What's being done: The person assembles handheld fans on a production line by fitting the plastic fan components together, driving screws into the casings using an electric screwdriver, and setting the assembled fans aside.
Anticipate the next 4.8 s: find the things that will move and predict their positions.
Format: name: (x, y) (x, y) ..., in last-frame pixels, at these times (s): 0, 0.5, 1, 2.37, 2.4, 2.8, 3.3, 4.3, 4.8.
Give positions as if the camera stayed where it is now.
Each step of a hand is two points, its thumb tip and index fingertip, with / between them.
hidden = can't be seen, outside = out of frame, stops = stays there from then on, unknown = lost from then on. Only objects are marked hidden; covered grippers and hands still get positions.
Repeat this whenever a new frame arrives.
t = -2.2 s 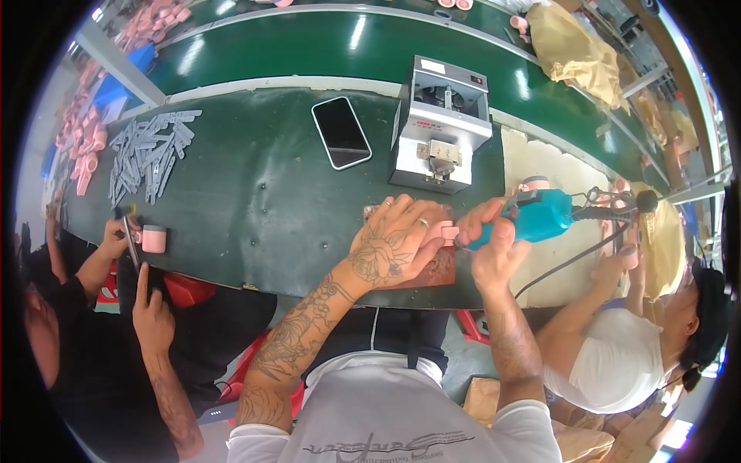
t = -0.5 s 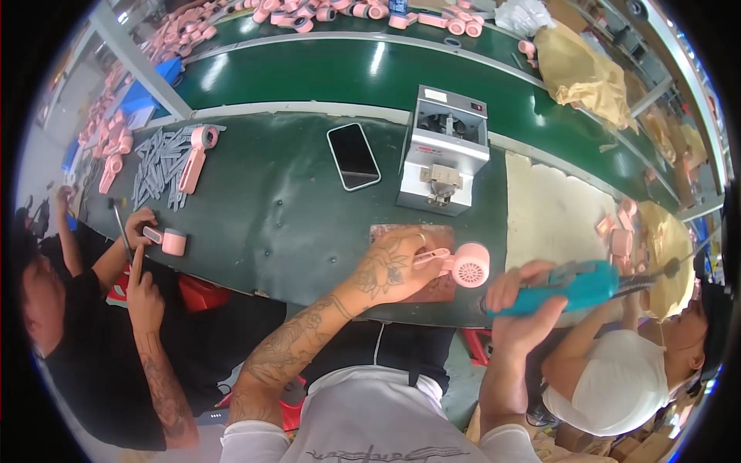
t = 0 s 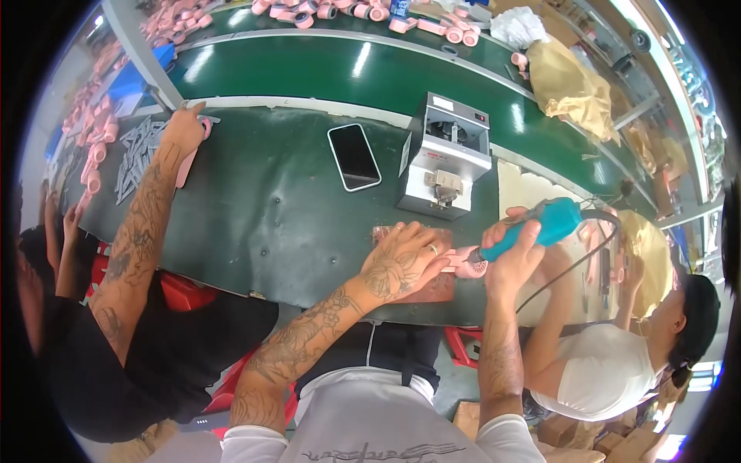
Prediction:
teal electric screwdriver: (537, 227) (504, 170) (531, 219) (504, 171) (503, 170) (537, 243) (523, 246) (520, 330) (529, 341)
pink handheld fan: (461, 262) (455, 260) (459, 260) (455, 260) (453, 260) (454, 255) (450, 255) (187, 176) (187, 176)
left hand: (443, 265)/(447, 247) (446, 270)/(441, 247) (447, 269)/(441, 247) (437, 266)/(436, 249) (437, 266)/(436, 248) (436, 264)/(439, 246) (435, 265)/(440, 249) (473, 257)/(465, 239) (520, 248)/(510, 237)
right hand: (538, 219)/(511, 212) (487, 164)/(473, 158) (517, 216)/(495, 201) (482, 167)/(472, 163) (484, 168)/(473, 165) (520, 247)/(498, 223) (499, 253)/(484, 242) (504, 347)/(482, 316) (515, 359)/(495, 323)

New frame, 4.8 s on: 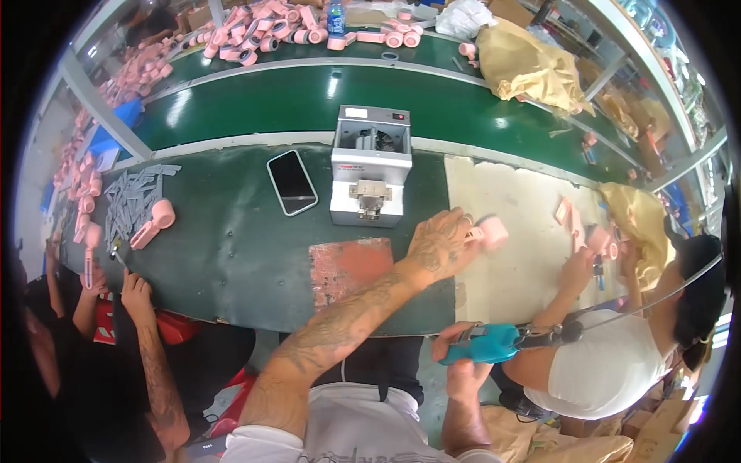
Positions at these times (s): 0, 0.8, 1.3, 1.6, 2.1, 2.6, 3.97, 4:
teal electric screwdriver: (484, 345) (420, 164) (449, 197) (447, 208) (438, 212) (424, 154) (459, 225) (458, 226)
pink handheld fan: (482, 234) (379, 266) (344, 255) (383, 262) (376, 259) stops
left hand: (476, 242)/(466, 232) (390, 280)/(386, 246) (334, 290)/(328, 290) (393, 330)/(399, 327) (390, 277)/(380, 249) (388, 272)/(382, 248) (382, 273)/(374, 250) (382, 272)/(374, 249)
right hand: (461, 367)/(447, 328) (392, 167)/(389, 159) (416, 200)/(409, 189) (419, 210)/(411, 202) (409, 216)/(406, 217) (397, 152)/(390, 153) (435, 229)/(420, 217) (435, 229)/(420, 216)

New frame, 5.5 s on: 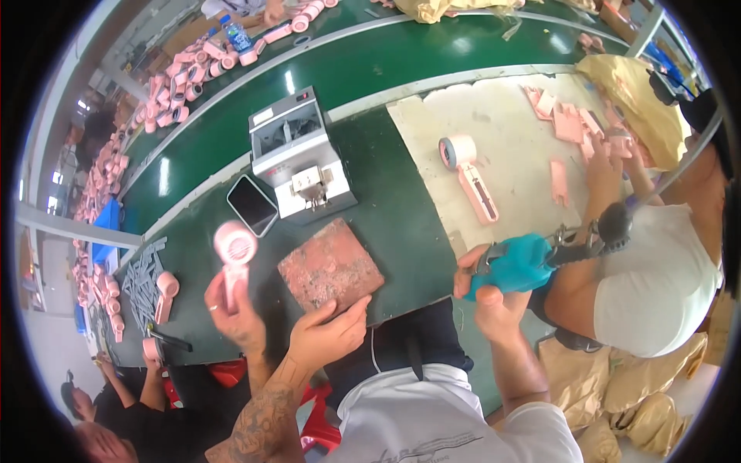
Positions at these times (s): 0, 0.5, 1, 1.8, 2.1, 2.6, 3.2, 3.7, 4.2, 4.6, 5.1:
teal electric screwdriver: (512, 266) (489, 253) (493, 275) (438, 269) (451, 281) (465, 282) (505, 298) (452, 225) (310, 143) (340, 156) (371, 176)
pink handheld fan: (236, 259) (153, 317) stops
pink handheld fan: (467, 172) (467, 172) (467, 172) (467, 172) (467, 172) (467, 172) (471, 168) (381, 248) (365, 251) (367, 245) (368, 245)
left hand: (311, 299)/(334, 292) (322, 331)/(316, 309) (326, 313)/(296, 285) (345, 306)/(323, 274) (363, 294)/(347, 266) (405, 277)/(392, 257) (471, 186)/(458, 181) (366, 257)/(362, 241) (367, 262)/(356, 240) stops
right hand: (489, 303)/(466, 256) (464, 282)/(458, 245) (470, 305)/(460, 260) (405, 299)/(409, 267) (415, 309)/(419, 275) (430, 313)/(431, 273) (474, 324)/(472, 281) (447, 246)/(409, 216) (282, 162)/(295, 153) (306, 173)/(320, 166) (334, 200)/(350, 183)

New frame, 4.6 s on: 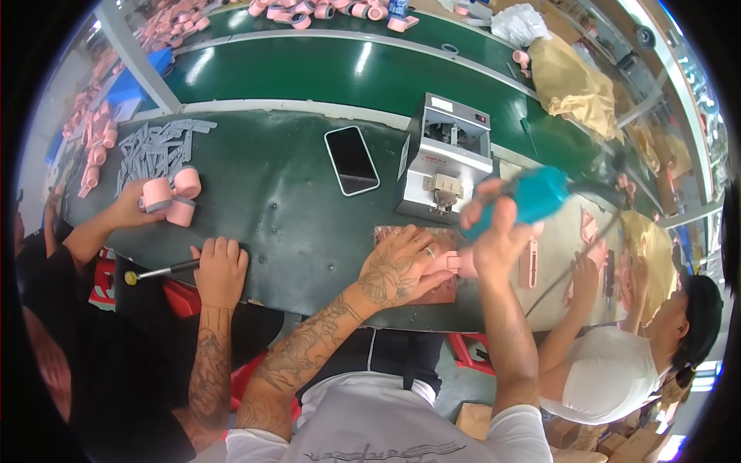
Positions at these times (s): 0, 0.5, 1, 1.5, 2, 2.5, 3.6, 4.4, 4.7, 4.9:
teal electric screwdriver: (523, 200) (530, 226) (521, 217) (546, 218) (569, 292) (579, 355) (558, 349) (585, 213) (549, 240) (531, 237)
pink handheld fan: (456, 263) (457, 263) (456, 263) (460, 266) (465, 277) (458, 293) (458, 297) (438, 294) (435, 285) (438, 284)
pink fan handle cover: hidden hidden hidden hidden hidden hidden hidden (433, 331) (443, 322) (448, 319)
left hand: (446, 273)/(438, 249) (447, 276)/(441, 248) (448, 277)/(441, 250) (446, 279)/(448, 251) (442, 290)/(450, 273) (452, 309)/(444, 297) (454, 315)/(443, 308) (423, 297)/(447, 295) (422, 293)/(446, 284) (425, 297)/(449, 285)
right hand: (507, 196)/(482, 186) (512, 230)/(491, 213) (508, 229)/(486, 223) (543, 217)/(508, 196) (582, 327)/(536, 263) (564, 398)/(547, 326) (544, 376)/(520, 331) (564, 185)/(556, 158) (579, 254)/(549, 208) (550, 255)/(535, 221)

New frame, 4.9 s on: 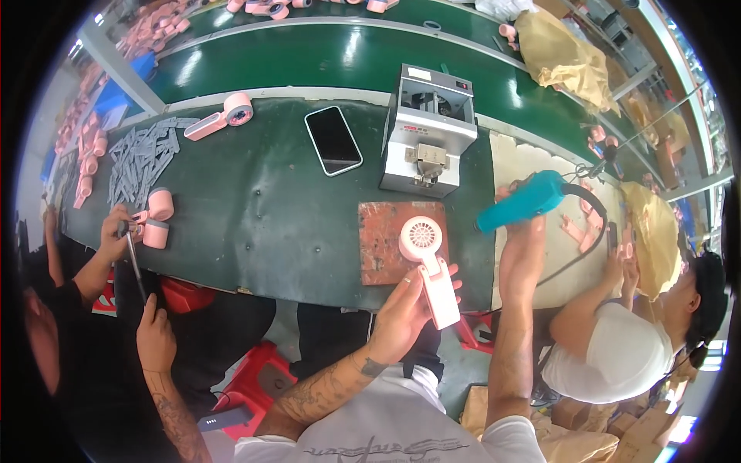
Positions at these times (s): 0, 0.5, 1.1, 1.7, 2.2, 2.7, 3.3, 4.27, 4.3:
teal electric screwdriver: (523, 201) (539, 192) (539, 192) (539, 192) (539, 192) (539, 192) (539, 192) (549, 245) (550, 251)
pink handheld fan: (430, 262) (439, 272) (441, 279) (489, 332) (576, 248) (590, 230) (579, 232) stops
pink fan handle cover: (442, 299) (454, 308) (502, 319) (506, 363) hidden hidden hidden hidden hidden
left hand: (416, 275)/(442, 262) (430, 295)/(445, 273) (431, 303)/(451, 277) (468, 346)/(486, 329) (439, 270)/(444, 255) (430, 265)/(434, 249) (428, 268)/(430, 250) (447, 252)/(446, 242) (457, 252)/(456, 241)
right hand: (547, 225)/(530, 191) (441, 309)/(463, 281) (483, 334)/(501, 299) (477, 351)/(490, 332) (581, 247)/(578, 241) (578, 231)/(588, 232) (601, 226)/(606, 215) (544, 255)/(509, 227) (547, 262)/(514, 231)

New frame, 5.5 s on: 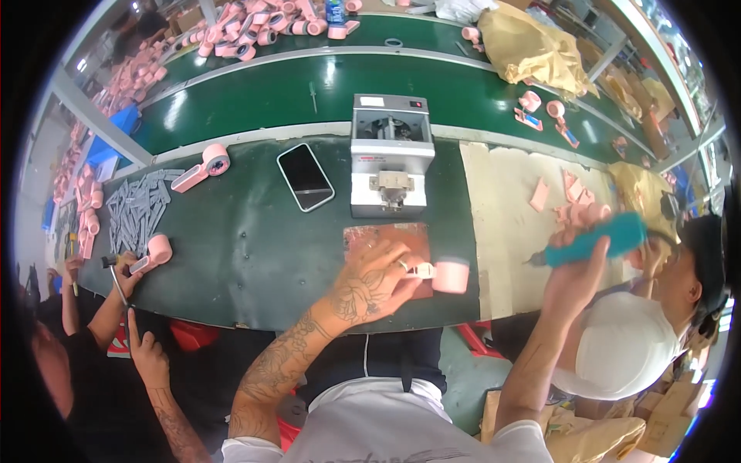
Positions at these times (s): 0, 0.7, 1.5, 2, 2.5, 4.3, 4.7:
teal electric screwdriver: (596, 241) (469, 247) (475, 252) (498, 217) (421, 139) (424, 174) (428, 181)
pink handheld fan: (435, 273) (428, 278) (428, 281) (432, 271) (423, 255) (415, 245) (420, 248)
left hand: (415, 281)/(415, 266) (421, 283)/(416, 266) (421, 286)/(410, 275) (416, 271)/(413, 258) (416, 264)/(407, 252) (413, 267)/(408, 234) (420, 268)/(417, 240)
right hand: (598, 242)/(586, 214) (484, 260)/(454, 224) (478, 266)/(451, 222) (499, 223)/(467, 195) (406, 142)/(401, 141) (463, 209)/(445, 187) (468, 209)/(448, 202)

